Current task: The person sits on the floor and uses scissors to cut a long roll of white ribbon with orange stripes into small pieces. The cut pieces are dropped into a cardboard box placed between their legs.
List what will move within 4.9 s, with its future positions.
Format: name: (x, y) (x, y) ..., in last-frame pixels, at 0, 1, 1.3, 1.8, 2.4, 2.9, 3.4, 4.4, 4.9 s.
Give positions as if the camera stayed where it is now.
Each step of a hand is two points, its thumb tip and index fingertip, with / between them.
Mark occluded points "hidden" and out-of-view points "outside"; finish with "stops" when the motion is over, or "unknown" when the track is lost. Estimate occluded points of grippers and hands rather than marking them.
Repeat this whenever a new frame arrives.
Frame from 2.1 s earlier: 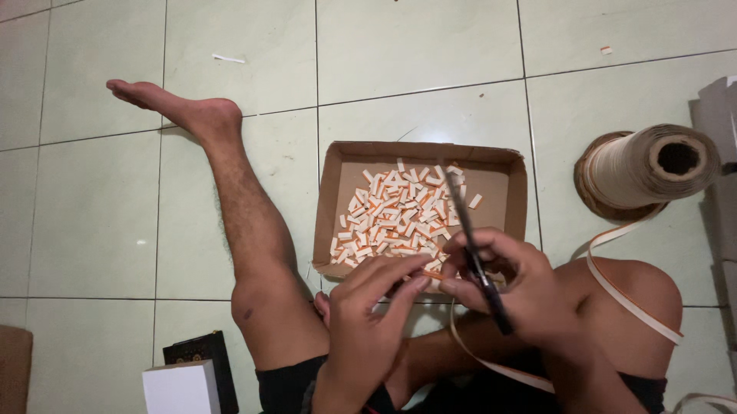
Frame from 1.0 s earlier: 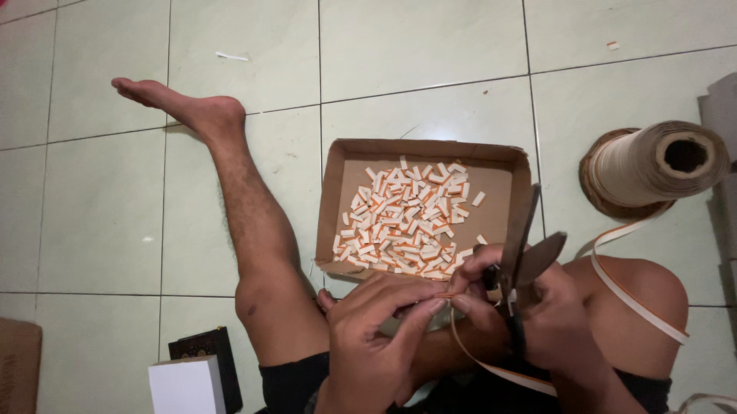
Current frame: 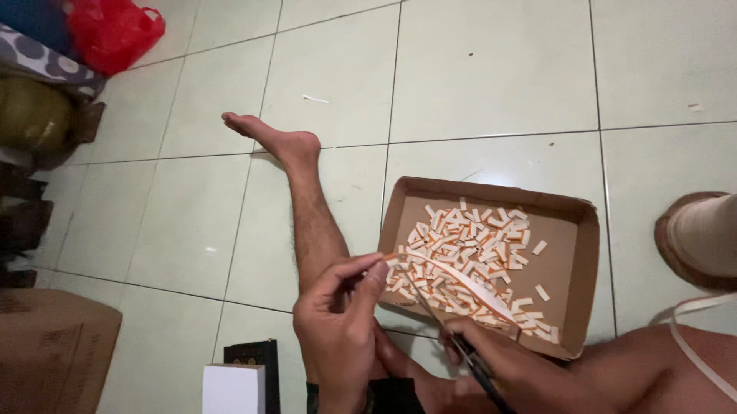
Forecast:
black-handled scissors: (447, 330) (476, 313) (479, 313) (478, 307) (518, 239) (526, 226) (497, 252) (509, 295) (520, 306)
white ribbon with orange stripes: (420, 256) (501, 277) (503, 275) (502, 280) (526, 335) (523, 338) (476, 271) (490, 315) (492, 321)
left hand: (380, 267)/(382, 260) (455, 286)/(455, 277) (458, 285)/(460, 276) (457, 286)/(462, 279) (450, 269)/(452, 253) (438, 278)/(441, 270) (454, 287)/(458, 286) (478, 311)/(480, 309) (478, 317)/(486, 312)
right hand: (446, 385)/(448, 356) (475, 362)/(445, 321) (474, 357)/(449, 319) (470, 355)/(454, 324) (513, 274)/(520, 240) (530, 255)/(542, 227) (488, 282)/(500, 254) (497, 332)/(508, 288) (502, 344)/(512, 300)

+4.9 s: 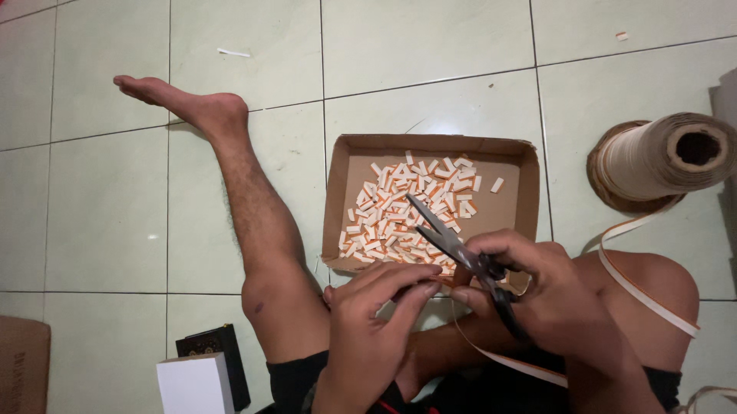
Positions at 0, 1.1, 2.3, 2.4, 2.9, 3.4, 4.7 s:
black-handled scissors: (472, 262) (495, 262) (486, 269) (486, 273) (520, 270) (397, 297) (412, 271)
white ribbon with orange stripes: (446, 283) (445, 290) (448, 302) (449, 303) (429, 252) (387, 224) (430, 227)
left hand: (431, 283)/(438, 276) (434, 291)/(440, 284) (441, 301)/(443, 301) (441, 302)/(444, 302) (394, 258)/(402, 253) (344, 241)/(347, 231) (388, 248)/(390, 240)
right hand: (458, 302)/(463, 257) (454, 303)/(471, 264) (450, 316)/(465, 279) (453, 315)/(464, 284) (480, 309)/(469, 248) (398, 324)/(378, 329) (399, 321)/(393, 291)

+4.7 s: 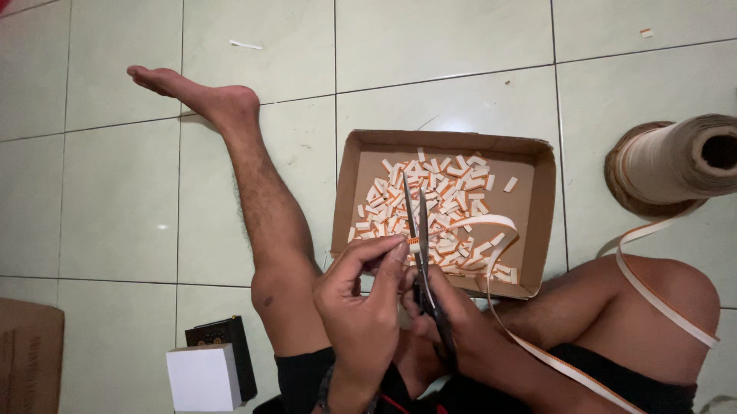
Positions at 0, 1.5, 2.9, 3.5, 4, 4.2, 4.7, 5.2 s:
black-handled scissors: (421, 270) (587, 175) (517, 201) (481, 262) (485, 269) (500, 276) (508, 358) (528, 237)
white ribbon with orange stripes: (443, 228) (502, 268) (466, 232) (444, 331) (449, 339) (450, 348) outside outside
left hand: (399, 247)/(402, 240) (483, 258)/(485, 254) (497, 354)/(509, 359) (420, 330)/(409, 303) (439, 364)/(415, 321) (439, 385)/(418, 346) outside outside
right hand: (409, 321)/(402, 290) (545, 186)/(570, 179) (483, 237)/(490, 215) (472, 330)/(459, 293) (474, 335)/(457, 299) (486, 340)/(469, 299) outside/(478, 400) (497, 273)/(517, 249)

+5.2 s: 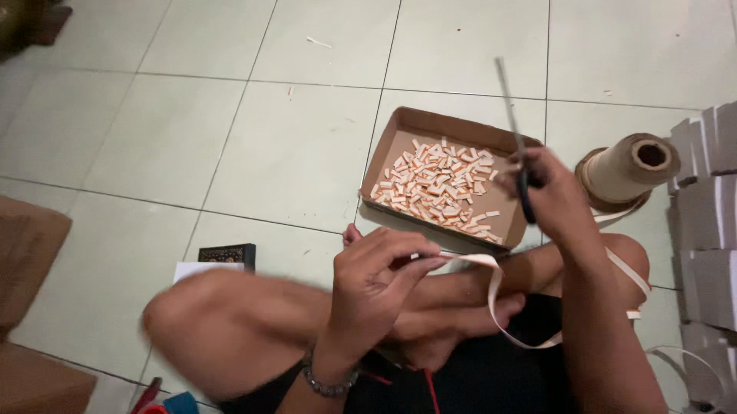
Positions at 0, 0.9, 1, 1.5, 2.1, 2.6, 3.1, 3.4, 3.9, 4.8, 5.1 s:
black-handled scissors: (519, 155) (542, 126) (530, 132) (520, 155) (498, 146) (494, 163) (488, 166) (492, 165) (478, 171) (448, 200) (448, 203)
white ribbon with orange stripes: (466, 256) (477, 162) (473, 164) (471, 170) (458, 164) (465, 194) (456, 179) (457, 175) (455, 177) (464, 162) (461, 166)
shallow brown cardboard box: (449, 178) (445, 142) (443, 147) (450, 139) (446, 127) (454, 136) (463, 136) stops
left hand: (440, 258)/(437, 254) (458, 162)/(454, 159) (455, 164)/(452, 161) (455, 161)/(452, 157) (443, 148)/(445, 146) (434, 217)/(438, 221) (450, 175)/(454, 173) (452, 169)/(454, 167) (451, 170)/(455, 168) (439, 161)/(444, 162) (437, 166)/(443, 162)
right hand: (496, 179)/(511, 165) (532, 143)/(543, 123) (521, 149)/(530, 130) (493, 170)/(505, 157) (471, 175)/(481, 158) (470, 182)/(484, 165) (461, 184)/(475, 171) (461, 183)/(476, 168) (456, 187)/(473, 172) (428, 211)/(436, 211) (427, 215)/(430, 210)

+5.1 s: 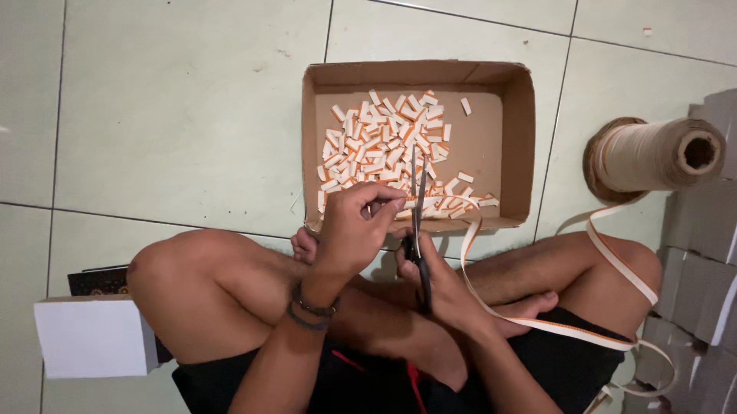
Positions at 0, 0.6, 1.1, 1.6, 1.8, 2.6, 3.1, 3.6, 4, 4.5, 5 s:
black-handled scissors: (416, 228) (416, 227) (412, 230) (467, 185) (450, 178) (464, 213) (457, 200) (452, 197) (438, 203) (454, 206) (447, 205)
white ribbon with orange stripes: (435, 200) (436, 202) (432, 208) (434, 201) (423, 215) (427, 209) (421, 207) (426, 222) (427, 228) stops
left hand: (400, 204)/(407, 196) (399, 206)/(407, 200) (397, 209)/(406, 202) (389, 205)/(384, 167) (393, 207)/(390, 197) (398, 214)/(401, 210) (388, 210)/(393, 208) (403, 225)/(406, 223) (413, 235)/(420, 232) stops
right hand: (402, 261)/(394, 238) (404, 261)/(397, 237) (401, 258)/(393, 240) (453, 214)/(474, 187) (445, 210)/(461, 191) (432, 231)/(448, 213) (448, 222)/(467, 207) (446, 229)/(452, 202) (433, 232)/(438, 208) (429, 234)/(441, 200) (431, 239)/(437, 200)

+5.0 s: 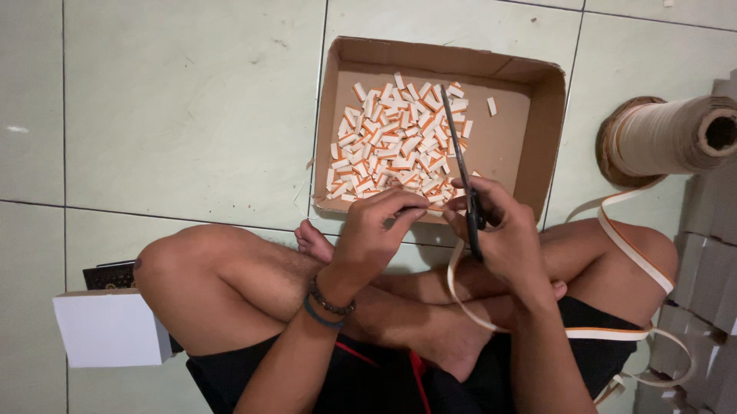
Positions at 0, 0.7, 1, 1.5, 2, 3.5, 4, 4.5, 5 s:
black-handled scissors: (465, 184) (471, 185) (469, 186) (469, 187) (461, 189) (416, 262) (412, 227) stops
white ribbon with orange stripes: (436, 208) (434, 208) (433, 209) (434, 210) (438, 215) (410, 173) (428, 195) stops
left hand: (424, 208)/(432, 202) (425, 209)/(430, 205) (424, 208)/(430, 207) (425, 211)/(431, 209) (427, 212)/(433, 208) (384, 180)/(384, 175) (402, 195)/(405, 186) stops
right hand: (443, 219)/(455, 178) (437, 217)/(454, 179) (437, 217)/(453, 180) (435, 222)/(451, 184) (440, 229)/(450, 189) (416, 295)/(415, 308) (400, 260)/(392, 235) (401, 257)/(391, 237) (400, 254)/(392, 237)

